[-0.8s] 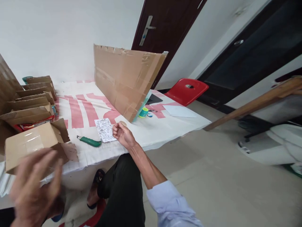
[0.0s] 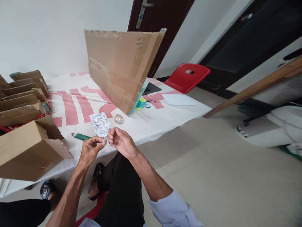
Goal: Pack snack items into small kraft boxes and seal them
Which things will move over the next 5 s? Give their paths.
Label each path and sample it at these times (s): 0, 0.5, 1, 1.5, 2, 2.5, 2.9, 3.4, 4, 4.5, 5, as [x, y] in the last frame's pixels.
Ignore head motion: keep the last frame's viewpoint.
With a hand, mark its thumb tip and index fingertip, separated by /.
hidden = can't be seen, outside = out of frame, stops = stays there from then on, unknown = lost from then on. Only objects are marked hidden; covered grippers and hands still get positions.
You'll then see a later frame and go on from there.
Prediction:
left hand: [107, 142]/[104, 143] [103, 143]/[106, 145] [103, 141]/[107, 145] [102, 139]/[103, 141] [98, 140]/[100, 141] [98, 140]/[100, 142] [97, 140]/[99, 142] [97, 140]/[98, 141] [102, 144]/[94, 139] [102, 143]/[96, 139] [102, 143]/[98, 138]
right hand: [115, 127]/[114, 136] [107, 140]/[111, 145] [108, 140]/[111, 143] [108, 124]/[111, 127] [110, 124]/[111, 127] [111, 124]/[110, 125] [112, 124]/[110, 127] [112, 122]/[109, 125] [103, 138]/[101, 143] [102, 143]/[105, 145] [102, 141]/[105, 143]

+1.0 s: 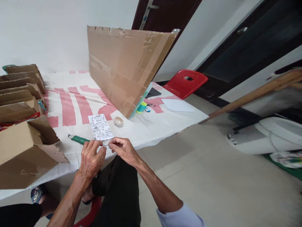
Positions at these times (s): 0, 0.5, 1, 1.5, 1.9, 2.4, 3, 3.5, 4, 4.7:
left hand: [102, 147]/[106, 151] [101, 143]/[102, 146] [96, 144]/[98, 146] [96, 145]/[98, 147] [96, 144]/[98, 147] [96, 145]/[97, 146] [101, 150]/[92, 144] [101, 149]/[95, 144] [102, 149]/[98, 144] [100, 149]/[103, 152]
right hand: [108, 145]/[110, 149] [108, 127]/[110, 130] [109, 127]/[109, 130] [110, 127]/[109, 128] [110, 127]/[108, 129] [111, 125]/[107, 127] [103, 143]/[100, 149] [101, 149]/[104, 151] stops

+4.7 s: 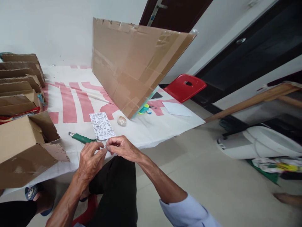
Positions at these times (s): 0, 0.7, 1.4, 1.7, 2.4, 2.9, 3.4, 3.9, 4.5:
left hand: [103, 149]/[107, 152] [106, 156]/[109, 159] [106, 158]/[108, 161] [106, 158]/[109, 161] [103, 166]/[107, 169] [99, 173]/[103, 176] [105, 148]/[99, 135] [107, 145]/[105, 146] [103, 147]/[106, 148]
right hand: [106, 148]/[107, 151] [110, 125]/[109, 128] [109, 126]/[108, 128] [108, 127]/[107, 129] [110, 119]/[109, 121] [112, 120]/[114, 123] [112, 129]/[113, 134] [112, 133]/[112, 140] [112, 134]/[111, 141]

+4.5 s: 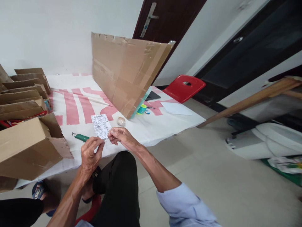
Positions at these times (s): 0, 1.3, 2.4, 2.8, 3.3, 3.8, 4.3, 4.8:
left hand: [102, 142]/[105, 143] [104, 142]/[108, 140] [106, 150]/[110, 150] [106, 152]/[110, 152] [104, 153]/[109, 153] [99, 159]/[103, 160] [97, 162]/[102, 162] [96, 163]/[101, 163]
right hand: [109, 131]/[110, 138] [109, 131]/[110, 133] [111, 123]/[109, 126] [111, 124]/[110, 125] [114, 121]/[111, 122] [113, 141]/[113, 132] [111, 136]/[110, 132] [110, 135]/[108, 132]

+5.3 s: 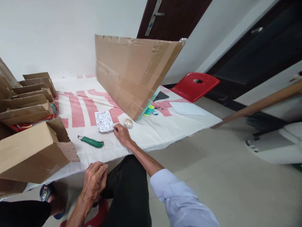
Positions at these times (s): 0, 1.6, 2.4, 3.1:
open small kraft box: [37, 151] [37, 151] [46, 157] [53, 218]
roll of clear tape: [128, 123] [138, 128] [141, 145] [141, 145]
left hand: [104, 168]/[109, 168] [13, 183]/outside [28, 173]/[21, 141] outside
right hand: [116, 131]/[114, 131] [134, 130]/[136, 124] [66, 165]/[63, 157] outside/[88, 183]

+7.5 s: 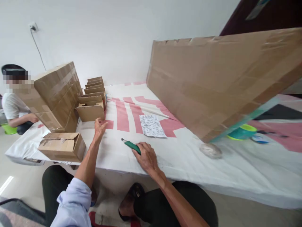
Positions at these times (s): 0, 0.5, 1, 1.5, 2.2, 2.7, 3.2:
taped oblong kraft box: [62, 146] [65, 148] [97, 159] [101, 160] [114, 159] [107, 167] [106, 170]
green utility knife: [132, 146] [133, 146] [131, 149] hidden hidden [136, 171] hidden
left hand: [108, 122]/[103, 117] [43, 141]/[41, 140] [78, 161]/[75, 147] [81, 175]/[78, 155] [95, 209]/[88, 163] [97, 199]/[85, 159] [100, 201]/[86, 165]
right hand: [135, 149]/[135, 147] [134, 150]/[135, 149] [132, 148]/[134, 147] [117, 155]/[117, 146] [132, 153]/[128, 145] [129, 151]/[128, 145] [104, 174]/[99, 170]

